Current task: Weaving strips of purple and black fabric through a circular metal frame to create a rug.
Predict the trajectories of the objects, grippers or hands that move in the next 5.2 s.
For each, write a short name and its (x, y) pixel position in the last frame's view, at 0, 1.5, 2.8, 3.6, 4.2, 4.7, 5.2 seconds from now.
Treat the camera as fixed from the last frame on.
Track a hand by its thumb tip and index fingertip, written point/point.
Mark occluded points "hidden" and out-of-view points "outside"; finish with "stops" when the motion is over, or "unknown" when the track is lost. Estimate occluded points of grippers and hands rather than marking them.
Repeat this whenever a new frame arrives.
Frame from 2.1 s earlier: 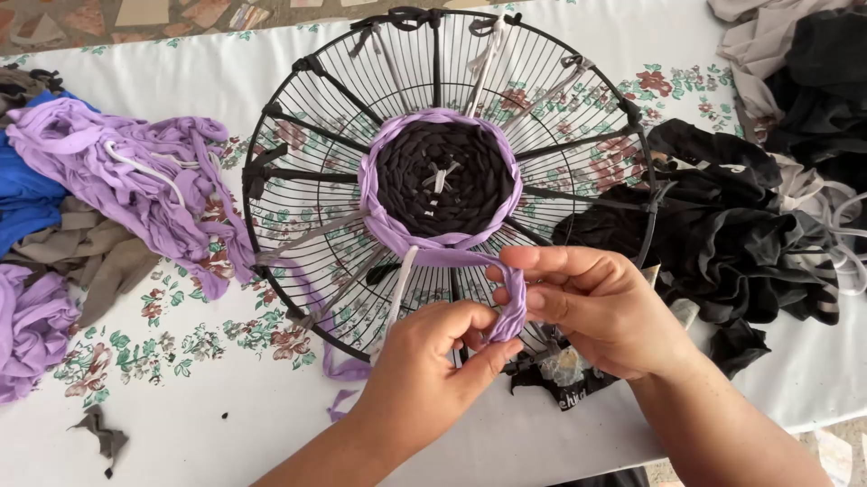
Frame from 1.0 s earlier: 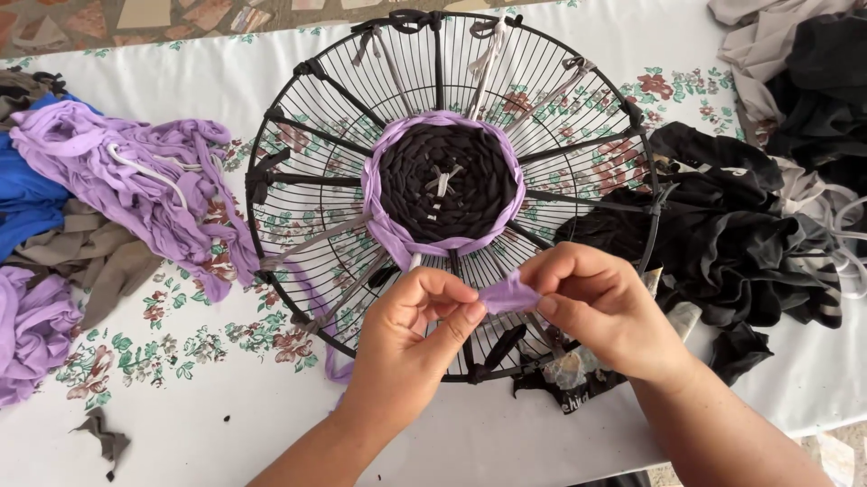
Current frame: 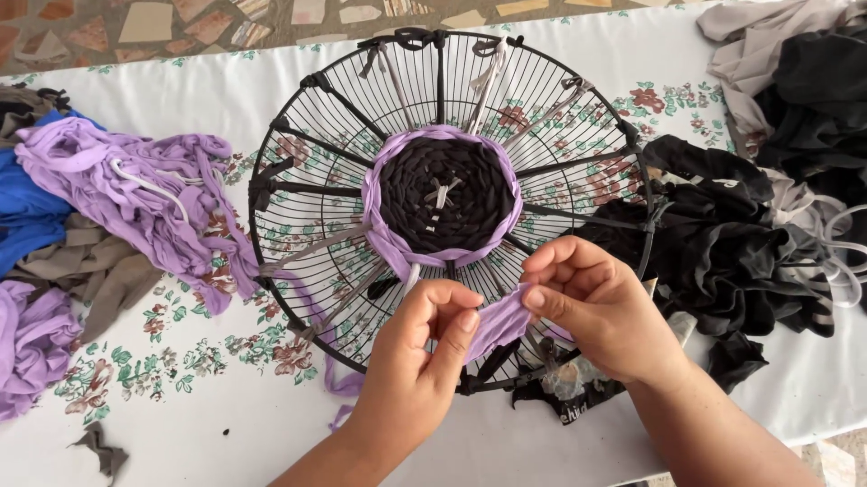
round black wire frame with woven rug: (442, 196) (442, 196) (442, 196) (446, 168) stops
purple-handled scissors: hidden hidden hidden (545, 327) (523, 351) (534, 294) (500, 311)
short purple fabric strip: (499, 322) (485, 326) (489, 318) (457, 288) (427, 274) (413, 271) (416, 279)
left hand: (476, 320)/(474, 306) (500, 344)/(482, 312) (477, 323)/(494, 314) (454, 295)/(454, 278) (423, 274)/(426, 266) (408, 273)/(399, 233) (426, 291)/(410, 255)
right hand: (533, 293)/(532, 270) (534, 309)/(506, 270) (499, 333)/(501, 323) (611, 347)/(619, 325) (569, 356)/(554, 330) (544, 356)/(556, 304) (507, 371)/(550, 308)

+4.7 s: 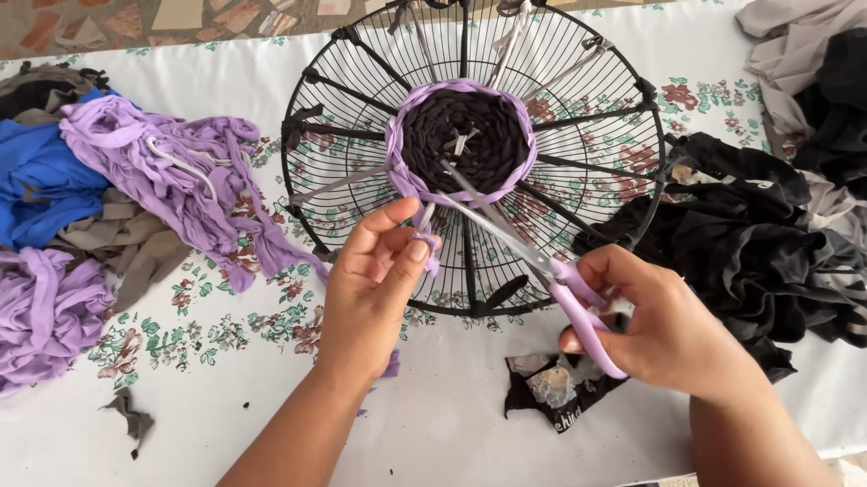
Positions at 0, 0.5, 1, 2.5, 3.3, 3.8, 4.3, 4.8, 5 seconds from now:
purple-handled scissors: (550, 272) (513, 282) (507, 284) (561, 345) stops
short purple fabric strip: (428, 248) (431, 254) (436, 258) (466, 262) (493, 299) (556, 249) (543, 263) (540, 253) (539, 257)
long purple fabric strip: (316, 265) (316, 265) (316, 265) (316, 265) (395, 353) (540, 308) (523, 261) (505, 261) (501, 265)
left hand: (423, 249)/(416, 210) (440, 266)/(426, 231) (442, 269)/(419, 242) (464, 278)/(457, 243) (370, 357)/(379, 341) (540, 307)/(531, 302) (523, 261)/(517, 253) stops
right hand: (558, 340)/(573, 288) (519, 354)/(566, 292) (511, 348)/(563, 293) (578, 348)/(562, 304) (502, 304)/(501, 297) (559, 252)/(552, 232) (539, 281)/(529, 250) (562, 244)/(551, 261) (555, 249)/(541, 263)

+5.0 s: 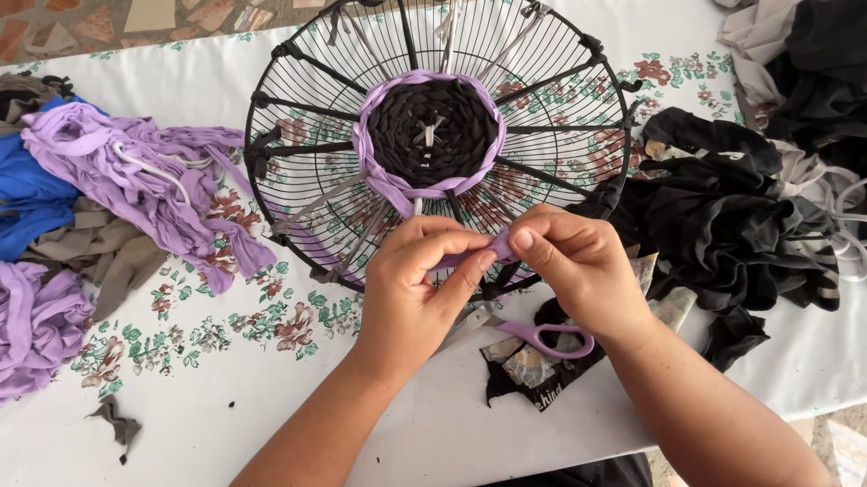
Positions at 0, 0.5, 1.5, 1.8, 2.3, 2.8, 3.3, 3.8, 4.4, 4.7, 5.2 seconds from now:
purple-handled scissors: (505, 325) (505, 325) (505, 325) (505, 325) (505, 325) (505, 325) (505, 325) (505, 325) (505, 325) (505, 325) (484, 325)
short purple fabric strip: (503, 245) (499, 249) (500, 257) (499, 255) (493, 260) (496, 270) (488, 261) (506, 265) (470, 272) stops
long purple fabric strip: (463, 256) (477, 252) (482, 257) (481, 258) (476, 268) (458, 280) (497, 272) (479, 276) (439, 221) (425, 213) (411, 216)
left hand: (486, 255)/(481, 242) (485, 248)/(476, 248) (490, 267)/(489, 248) (483, 274)/(476, 268) (474, 263)/(468, 254) (482, 270)/(476, 255) (506, 299)/(517, 276) (502, 278)/(500, 275) (429, 231)/(439, 227) (419, 225)/(432, 219) (405, 226)/(414, 219)
right hand: (520, 236)/(507, 251) (509, 247)/(504, 247) (513, 267)/(510, 257) (519, 260)/(515, 255) (512, 270)/(486, 249) (508, 259)/(506, 270) (517, 259)/(514, 266) (527, 250)/(521, 256) (552, 327)/(542, 316) (579, 330)/(555, 295) (556, 349)/(551, 313)

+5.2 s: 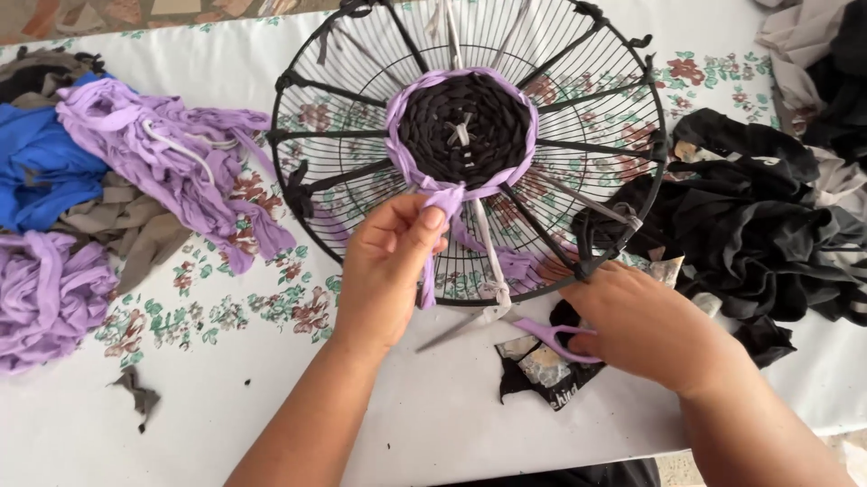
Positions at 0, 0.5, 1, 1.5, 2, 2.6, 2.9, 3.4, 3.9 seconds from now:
purple-handled scissors: (515, 319) (524, 352) (475, 311) (472, 309) (477, 316) (494, 310) (489, 312) (492, 305) (511, 306)
long purple fabric strip: (440, 206) (393, 200) (396, 194) (402, 206) (404, 214) (416, 235) (405, 221) (416, 230) (398, 233)
left hand: (434, 216)/(442, 209) (385, 203)/(392, 197) (383, 208)/(386, 205) (401, 222)/(408, 221) (397, 225)/(406, 220) (403, 233)/(412, 232) (402, 227)/(402, 238) (418, 234)/(420, 242) (403, 237)/(409, 237)
right hand: (577, 347)/(573, 311) (596, 354)/(576, 324) (497, 376)/(505, 348) (487, 367)/(502, 339) (496, 380)/(522, 349) (512, 377)/(534, 341) (505, 381)/(533, 331) (506, 365)/(540, 340) (528, 362)/(544, 340)

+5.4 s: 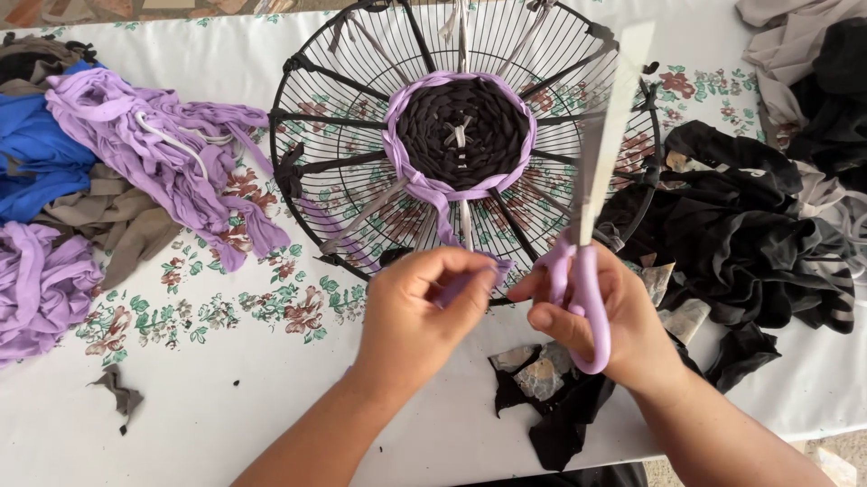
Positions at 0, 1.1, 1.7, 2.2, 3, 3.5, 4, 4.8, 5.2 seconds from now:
purple-handled scissors: (583, 237) (507, 277) (522, 366) (500, 353) stops
short purple fabric strip: (496, 268) (496, 268) (496, 268) (508, 274) (503, 278) (506, 278) (522, 265) (513, 269) (511, 272)
long purple fabric strip: (458, 284) (396, 261) (408, 224) (427, 234) (448, 290) (454, 285) (433, 273) (466, 294) (479, 299)
left hand: (492, 282)/(489, 272) (434, 248)/(428, 242) (406, 228)/(413, 206) (422, 235)/(431, 222) (508, 301)/(485, 273) (490, 276)/(484, 265) (465, 270)/(474, 251) (498, 284)/(494, 267) (507, 295)/(500, 287)
right hand: (534, 313)/(542, 283) (510, 325)/(561, 284) (583, 382)/(558, 329) (529, 278)/(520, 265) (523, 273)/(520, 268) (511, 289)/(503, 273) (532, 260)/(533, 249) (522, 278)/(508, 269) (526, 275)/(508, 277)

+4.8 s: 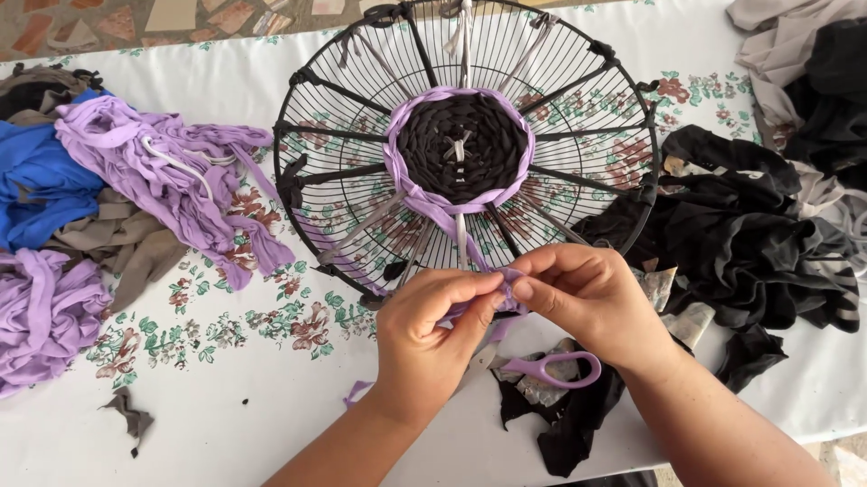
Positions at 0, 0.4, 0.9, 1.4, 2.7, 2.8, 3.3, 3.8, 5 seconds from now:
short purple fabric strip: (512, 281) (510, 284) (490, 299) (507, 308) (468, 294) (464, 281) (512, 245) (526, 243) (531, 233)
long purple fabric strip: (467, 306) (480, 311) (456, 307) (469, 319) (355, 288) (367, 290) (468, 275) (565, 197) (591, 197)
bundle of purple fabric strips: (164, 172) (164, 172) (164, 172) (164, 172) (172, 186) (180, 183) (216, 202) (231, 219) (249, 275)
left hand: (499, 295)/(494, 279) (508, 306)/(500, 298) (485, 299)/(484, 281) (499, 308)/(498, 302) (479, 335)/(489, 320) (501, 343)/(498, 323) (471, 299)/(448, 287) (407, 243)/(382, 234) (419, 242)/(392, 232)
right hand: (522, 288)/(508, 279) (525, 285)/(508, 287) (510, 318)/(504, 303) (524, 308)/(517, 295) (496, 331)/(485, 271) (495, 348)/(466, 322) (556, 251)/(549, 228) (761, 155)/(729, 179) (819, 170)/(763, 190)

